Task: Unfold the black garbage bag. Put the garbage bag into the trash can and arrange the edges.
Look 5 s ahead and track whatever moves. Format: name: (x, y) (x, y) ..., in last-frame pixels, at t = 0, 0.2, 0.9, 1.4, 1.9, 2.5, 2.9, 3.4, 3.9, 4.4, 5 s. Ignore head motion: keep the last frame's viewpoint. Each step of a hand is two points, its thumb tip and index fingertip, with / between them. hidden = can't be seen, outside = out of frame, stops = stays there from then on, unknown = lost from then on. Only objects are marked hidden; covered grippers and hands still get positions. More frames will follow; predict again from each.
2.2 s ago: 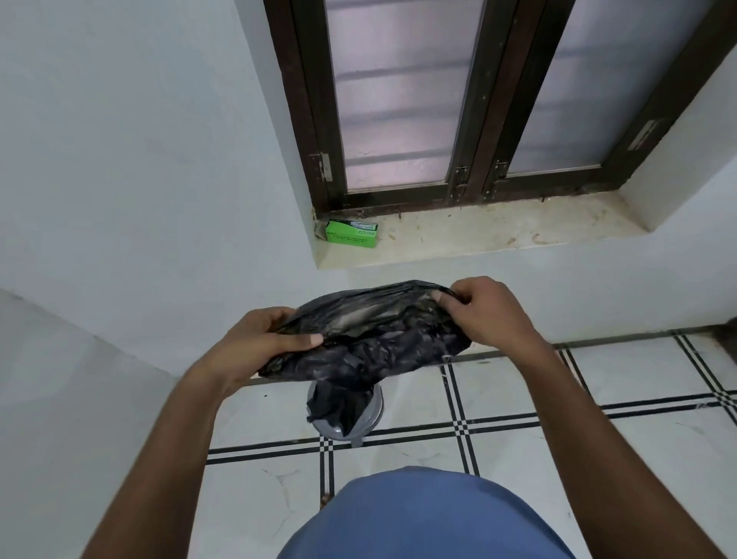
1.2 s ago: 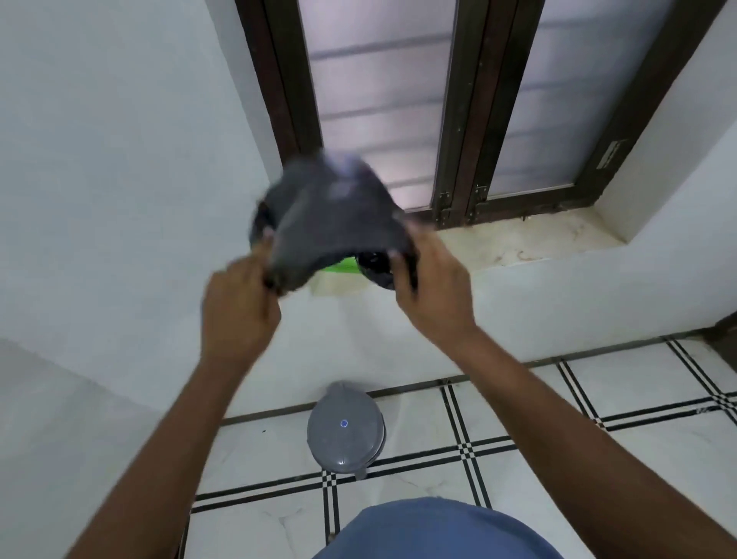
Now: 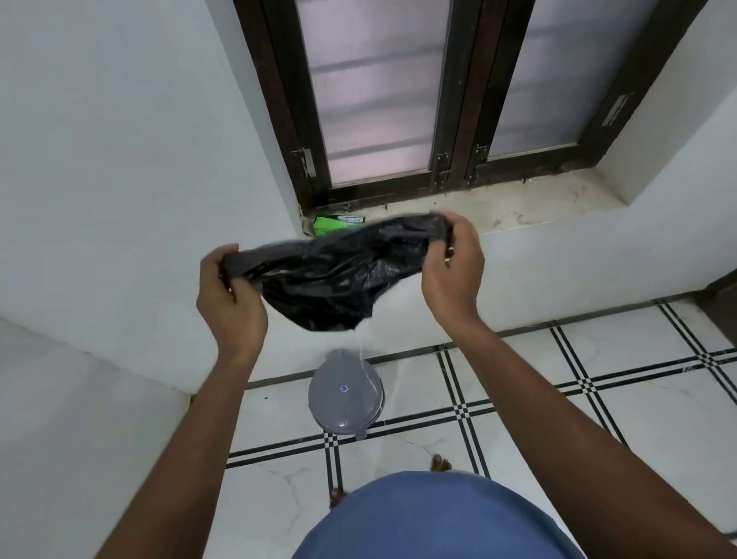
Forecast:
black garbage bag: (337, 273) (355, 264) (372, 322) (388, 301) (398, 320) (350, 369) (334, 382) (334, 389) (332, 405) (346, 395) (338, 386)
left hand: (233, 287)/(236, 253) (281, 355)/(293, 342) (302, 299)/(314, 299) (341, 334)/(351, 334) (351, 349)/(359, 349) (308, 374)/(315, 376) (299, 390)/(305, 393) (303, 404)/(305, 404) (313, 413)/(315, 414) (333, 389)/(333, 393) (303, 384)/(310, 384)
right hand: (441, 233)/(436, 215) (423, 341)/(420, 338) (440, 277)/(432, 284) (434, 294)/(429, 296) (428, 307)/(424, 305) (382, 333)/(386, 347) (363, 348)/(368, 366) (349, 368)/(354, 377) (343, 393)/(346, 395) (357, 377)/(353, 384) (372, 362)/(366, 371)

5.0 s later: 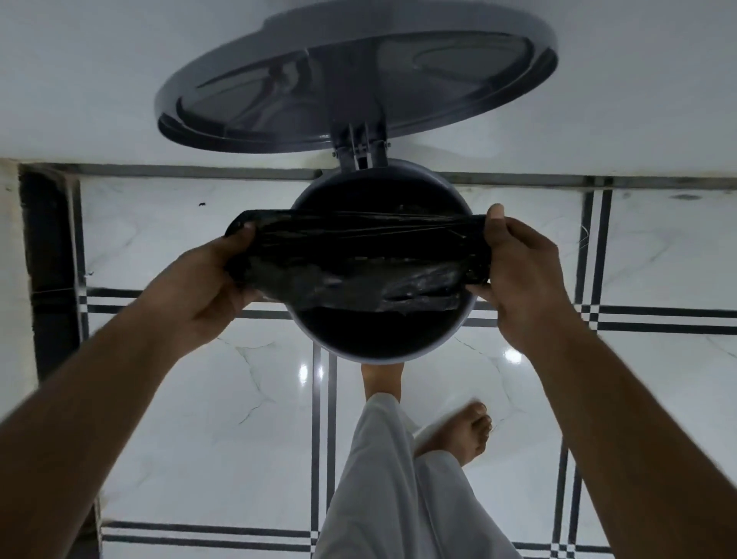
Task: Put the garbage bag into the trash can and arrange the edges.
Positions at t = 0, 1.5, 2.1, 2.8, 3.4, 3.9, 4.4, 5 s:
black garbage bag: (363, 259) (371, 194) (374, 216) (403, 234) (380, 285) (377, 247) (372, 202) (372, 243)
left hand: (252, 230)/(278, 229) (259, 162)/(269, 145) (284, 202)/(279, 198) (380, 308)/(358, 336) (277, 311)/(274, 314) (274, 194)/(290, 198) (287, 162)/(296, 166) (270, 256)/(264, 285)
right hand: (493, 208)/(462, 230) (486, 148)/(461, 158) (477, 158)/(459, 172) (518, 202)/(496, 184) (512, 189)/(496, 214) (466, 168)/(463, 197) (482, 137)/(464, 161) (489, 251)/(480, 276)

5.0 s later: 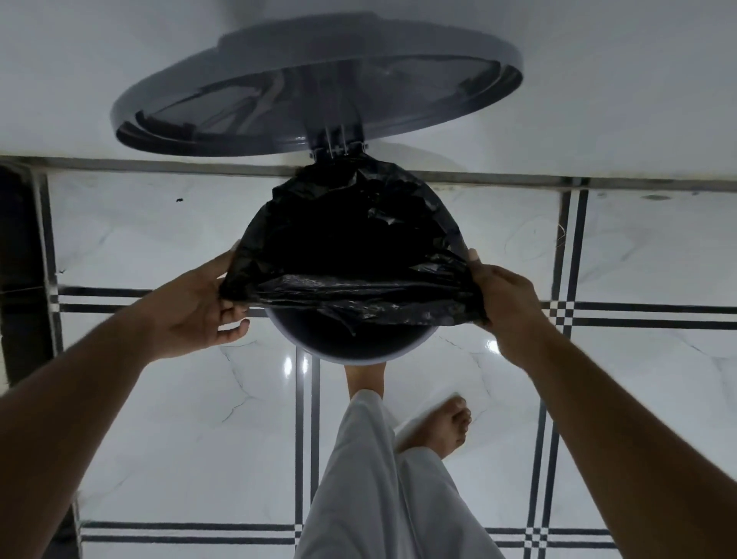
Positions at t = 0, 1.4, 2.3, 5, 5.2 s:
black garbage bag: (352, 244) (358, 259) (357, 260) (345, 254) (350, 254)
left hand: (248, 257)/(243, 286) (301, 357)/(301, 356) (273, 285)/(275, 274) (385, 264)/(383, 254) (366, 269)/(375, 259)
right hand: (468, 252)/(458, 276) (438, 332)/(440, 337) (430, 281)/(437, 262) (422, 189)/(449, 166) (445, 185)/(458, 187)

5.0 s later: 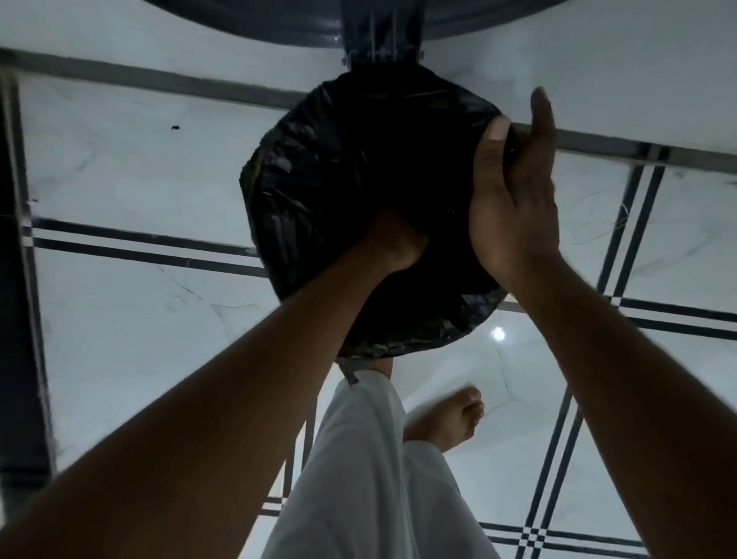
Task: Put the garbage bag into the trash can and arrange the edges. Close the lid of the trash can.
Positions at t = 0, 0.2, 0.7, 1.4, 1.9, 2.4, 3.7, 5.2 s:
black garbage bag: (374, 207) (387, 201) (404, 213) (407, 210) (399, 213) (394, 204) (395, 180) (391, 220)
left hand: (421, 226)/(417, 215) (407, 225)/(417, 215) (327, 311)/(283, 298) (236, 243)/(231, 256) (228, 189)/(263, 208) (286, 92)/(298, 126) (237, 169)/(266, 218) (291, 206)/(260, 226)
right hand: (502, 118)/(536, 96) (539, 113)/(543, 127) (493, 309)/(468, 311) (563, 235)/(528, 257) (548, 170)/(502, 213) (499, 70)/(477, 107) (525, 175)/(541, 186) (468, 275)/(468, 288)

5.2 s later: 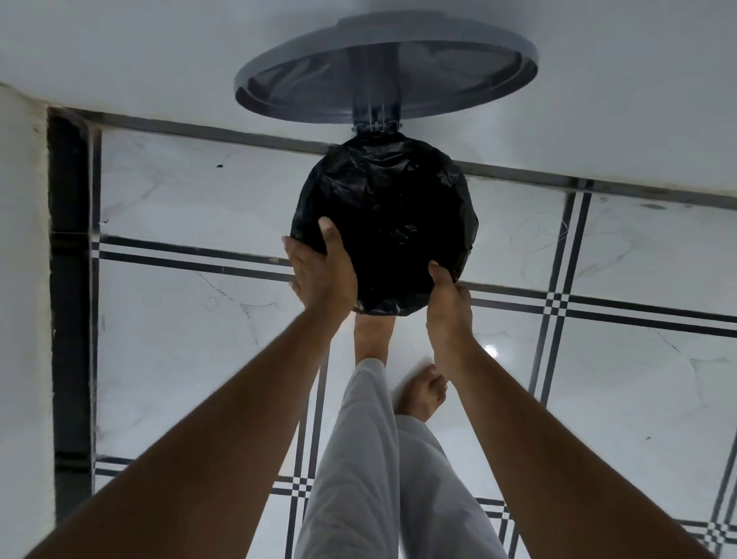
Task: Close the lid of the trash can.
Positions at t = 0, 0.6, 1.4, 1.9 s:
black garbage bag: (385, 222) (393, 198) (393, 198) hidden
gray round trash can lid: (386, 69) (386, 69) (409, 99) (390, 209)
left hand: (323, 219)/(296, 235) (350, 224)/(359, 225) (345, 100)/(324, 45) (327, 166)/(310, 229)
right hand: (434, 263)/(438, 276) (444, 224)/(435, 252) (500, 111)/(510, 98) (486, 202)/(499, 200)

